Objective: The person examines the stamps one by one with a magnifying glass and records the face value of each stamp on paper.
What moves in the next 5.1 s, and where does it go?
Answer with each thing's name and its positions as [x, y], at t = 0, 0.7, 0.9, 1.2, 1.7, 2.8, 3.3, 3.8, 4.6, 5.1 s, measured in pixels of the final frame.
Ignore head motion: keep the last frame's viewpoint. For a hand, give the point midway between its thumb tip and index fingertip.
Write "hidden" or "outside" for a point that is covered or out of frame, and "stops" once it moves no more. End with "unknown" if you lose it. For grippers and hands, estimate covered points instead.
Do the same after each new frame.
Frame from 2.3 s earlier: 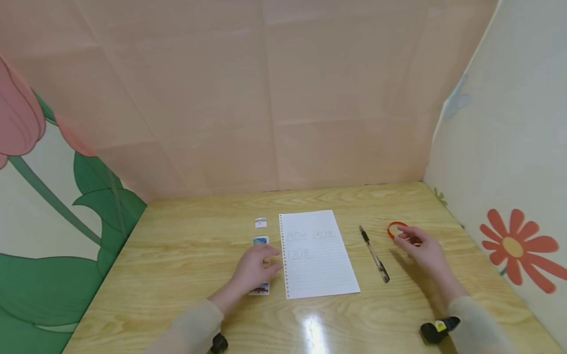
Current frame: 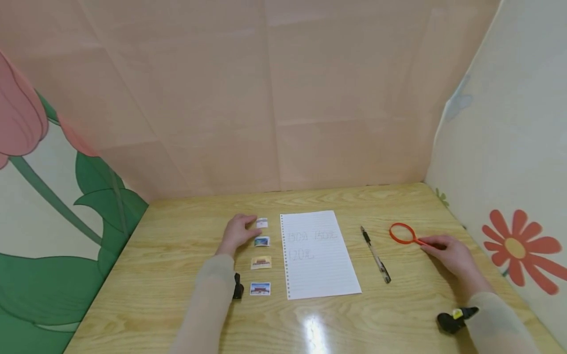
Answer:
red magnifying glass: [406, 234] [406, 235] [402, 230] [372, 225] [319, 223] [271, 222] [268, 224] [268, 223] [278, 223] [325, 218]
right hand: [432, 243] [432, 243] [426, 239] [399, 232] [345, 227] [295, 224] [292, 224] [291, 223] [303, 224] [351, 221]

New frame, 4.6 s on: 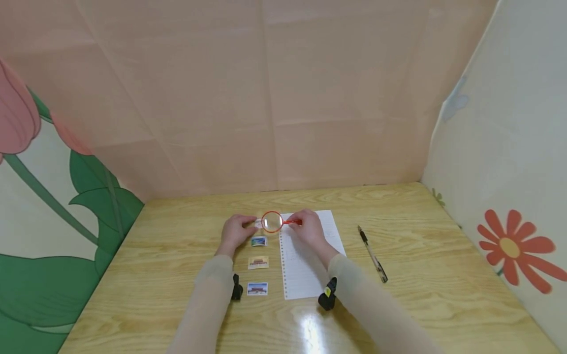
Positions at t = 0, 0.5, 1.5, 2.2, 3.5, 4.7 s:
red magnifying glass: [276, 222] [322, 217] [391, 226] [399, 233] stops
right hand: [300, 223] [348, 221] [415, 234] [426, 240] [379, 239] [374, 241]

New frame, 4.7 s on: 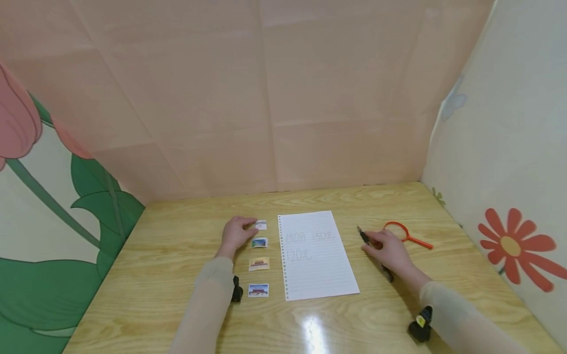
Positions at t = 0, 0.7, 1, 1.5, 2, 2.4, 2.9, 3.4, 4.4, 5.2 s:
black and clear pen: [376, 253] [375, 252] [376, 253] [374, 258] [367, 258] [354, 259] [357, 249] [354, 239] [344, 241] [343, 240]
left hand: [267, 225] [267, 225] [266, 224] [273, 227] [310, 257] [320, 273] [320, 279] stops
right hand: [375, 241] [376, 243] [375, 244] [372, 244] [365, 241] [356, 241] [350, 236] [340, 238] [336, 249] [335, 247]

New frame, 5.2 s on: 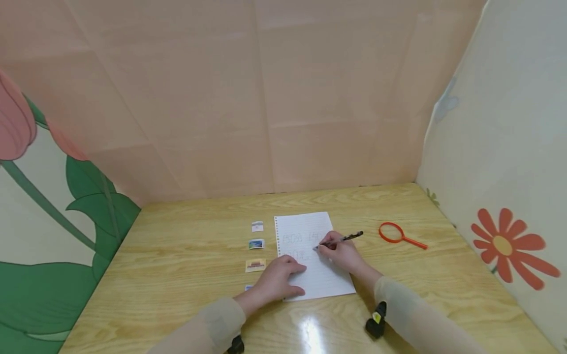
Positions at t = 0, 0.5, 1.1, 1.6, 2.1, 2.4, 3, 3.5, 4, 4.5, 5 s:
black and clear pen: [339, 241] [345, 246] [340, 244] [344, 242] [347, 240] [346, 240] [347, 244] [348, 239] [346, 239] [351, 239] [356, 239]
right hand: [332, 247] [337, 254] [332, 251] [335, 249] [338, 246] [338, 247] [339, 253] [340, 246] [337, 245] [342, 245] [348, 245]

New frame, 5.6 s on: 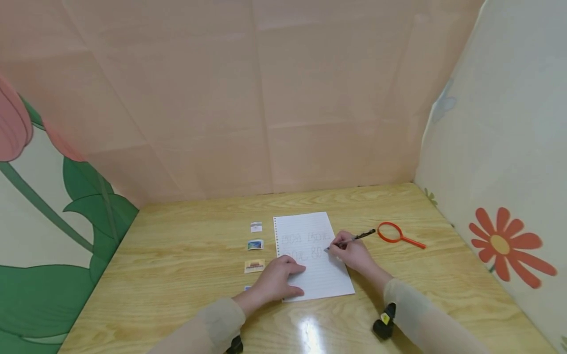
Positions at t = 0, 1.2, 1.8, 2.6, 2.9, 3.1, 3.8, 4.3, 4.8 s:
black and clear pen: [351, 240] [356, 240] [354, 240] [358, 242] [355, 242] [354, 241] [353, 245] [356, 244] [370, 245]
right hand: [343, 247] [348, 247] [347, 247] [349, 250] [347, 248] [347, 247] [345, 253] [346, 250] [357, 247]

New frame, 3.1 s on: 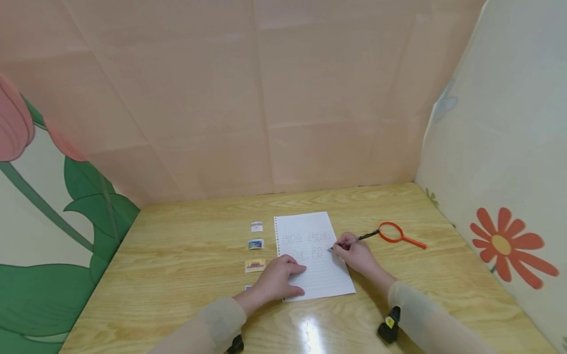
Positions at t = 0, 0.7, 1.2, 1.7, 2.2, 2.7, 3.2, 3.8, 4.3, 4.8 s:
black and clear pen: [354, 241] [353, 244] [357, 244] [371, 245] [379, 253] [378, 255] [379, 255] [376, 253] stops
right hand: [348, 247] [345, 253] [347, 250] [357, 247] [370, 243] [376, 240] stops

